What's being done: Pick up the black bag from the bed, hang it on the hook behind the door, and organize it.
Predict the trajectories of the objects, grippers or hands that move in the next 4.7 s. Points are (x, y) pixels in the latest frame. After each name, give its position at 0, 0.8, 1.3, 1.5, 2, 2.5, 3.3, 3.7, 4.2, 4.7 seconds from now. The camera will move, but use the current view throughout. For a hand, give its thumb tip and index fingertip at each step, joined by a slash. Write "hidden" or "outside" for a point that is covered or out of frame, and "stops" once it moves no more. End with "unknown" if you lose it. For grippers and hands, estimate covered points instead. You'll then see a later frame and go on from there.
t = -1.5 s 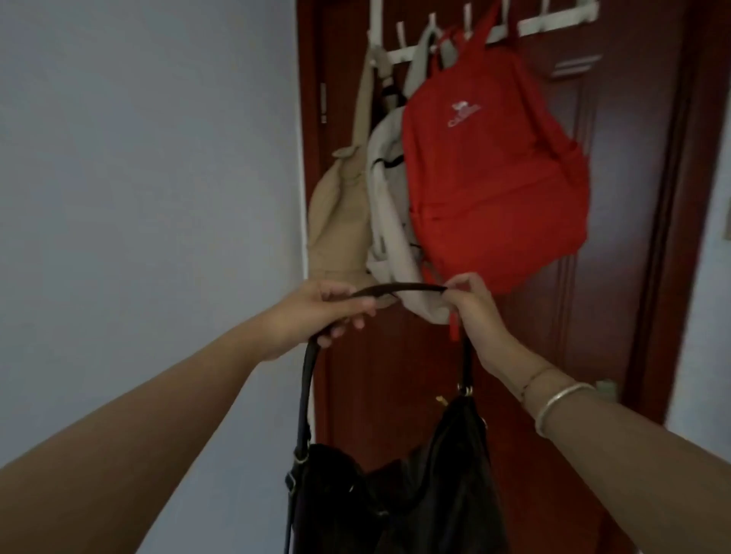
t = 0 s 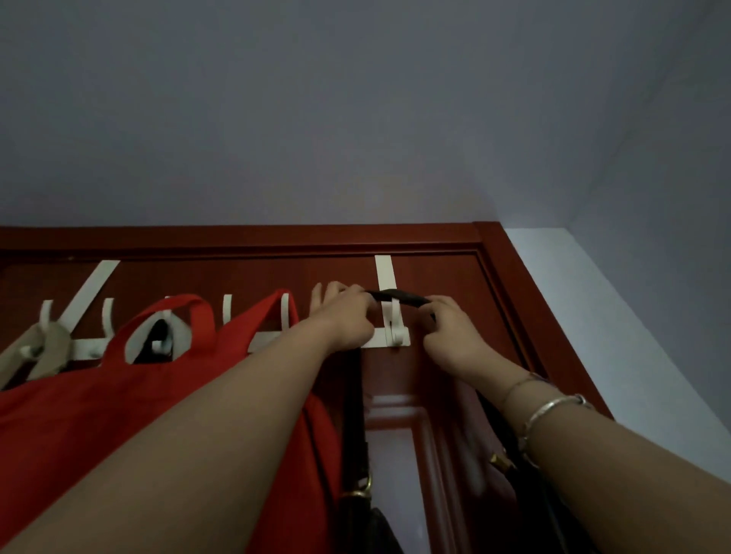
black shoulder bag: (525, 514) (544, 522) outside outside outside stops
red Camel backpack: (126, 423) (126, 423) (126, 423) (126, 423) outside (189, 534) outside outside outside hidden
light gray backpack: (154, 340) (154, 340) (154, 340) (154, 340) (154, 340) (154, 340) (154, 340) (154, 340) (154, 340) outside
left hand: (360, 319)/(378, 296) (376, 301)/(390, 291) (391, 339)/(390, 342) (341, 336)/(343, 330) (172, 395)/(168, 337) (213, 353)/(238, 334) (202, 395)/(233, 367) (73, 492)/(29, 388) outside/(42, 443) outside
right hand: (433, 337)/(418, 311) (440, 319)/(428, 291) (432, 385)/(408, 350) (408, 382)/(387, 355) (290, 376)/(281, 333) (285, 335)/(295, 277) (294, 379)/(287, 335) (283, 454)/(309, 424) (236, 467)/(264, 407) outside/(37, 465)

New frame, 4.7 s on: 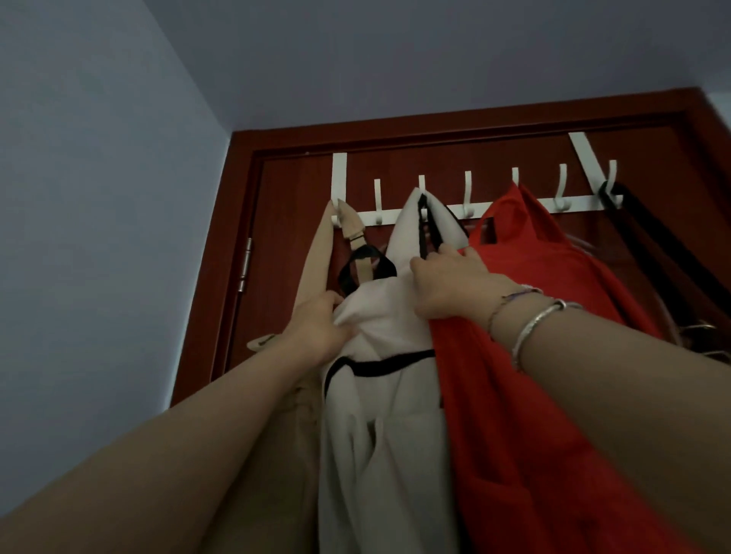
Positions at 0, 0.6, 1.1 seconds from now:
light gray backpack: (386, 411) (378, 448) (417, 485)
tan canvas bag: (274, 468) (274, 468) (190, 529)
left hand: (358, 321)/(350, 303) (303, 309)/(299, 302) (249, 371)/(253, 379)
right hand: (422, 297)/(420, 276) (348, 288)/(346, 269) (299, 370)/(329, 363)

